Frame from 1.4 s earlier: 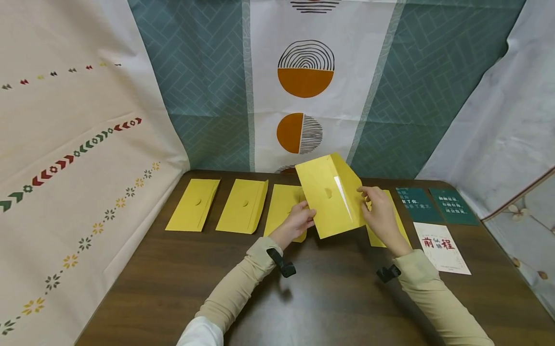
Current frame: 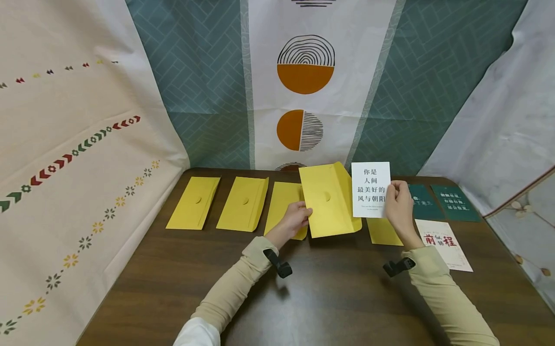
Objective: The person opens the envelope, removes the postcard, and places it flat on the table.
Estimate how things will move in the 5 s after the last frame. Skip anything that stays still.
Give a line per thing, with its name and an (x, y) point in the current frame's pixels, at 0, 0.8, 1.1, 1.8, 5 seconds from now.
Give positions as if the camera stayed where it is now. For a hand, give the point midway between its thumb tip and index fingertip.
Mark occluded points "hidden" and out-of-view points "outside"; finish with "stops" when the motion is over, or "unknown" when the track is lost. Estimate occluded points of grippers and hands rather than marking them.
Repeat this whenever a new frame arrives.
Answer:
yellow envelope: (329, 200) (332, 205) (333, 208) (337, 213) (342, 218)
white postcard with dark text: (371, 189) (368, 195) (369, 196) (372, 201) hidden
left hand: (310, 205) (314, 210) (316, 213) (319, 213) (330, 221)

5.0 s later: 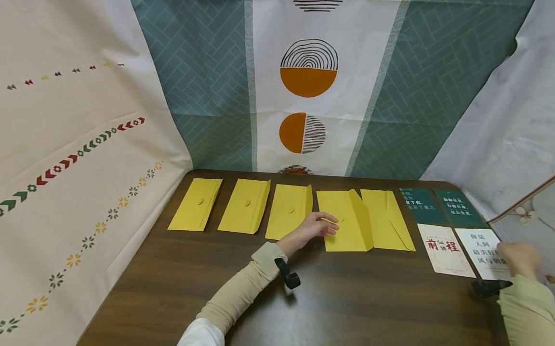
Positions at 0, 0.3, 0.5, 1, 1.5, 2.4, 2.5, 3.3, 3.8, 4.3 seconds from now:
left hand: (332, 224) (330, 223) (328, 222) (327, 221) (336, 217) (348, 218) (348, 218) (364, 222) (375, 224) (385, 225)

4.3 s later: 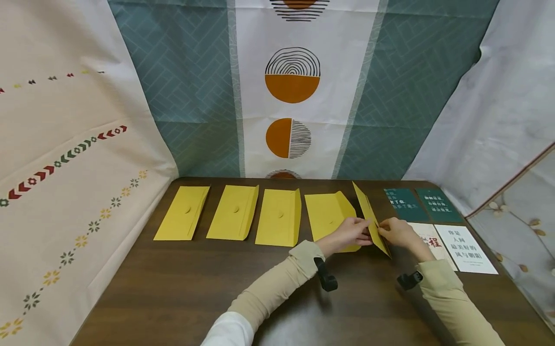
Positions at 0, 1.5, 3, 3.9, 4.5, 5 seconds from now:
yellow envelope: (369, 218) (360, 208) (356, 204) stops
red postcard: hidden hidden hidden hidden (378, 197) (390, 189)
left hand: (371, 225) (348, 213) (340, 213) (342, 214) (342, 215) (337, 212)
right hand: (377, 230) (370, 206) (386, 191) (372, 202) (384, 197) (408, 191)

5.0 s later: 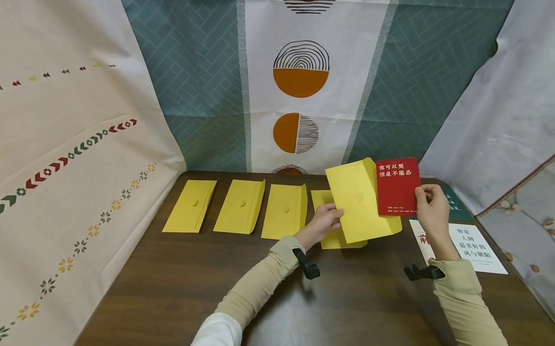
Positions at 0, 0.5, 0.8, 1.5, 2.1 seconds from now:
yellow envelope: (361, 202) (360, 202) (366, 204) (375, 207) (384, 211)
left hand: (343, 208) (344, 207) (345, 205) (363, 213) (372, 219)

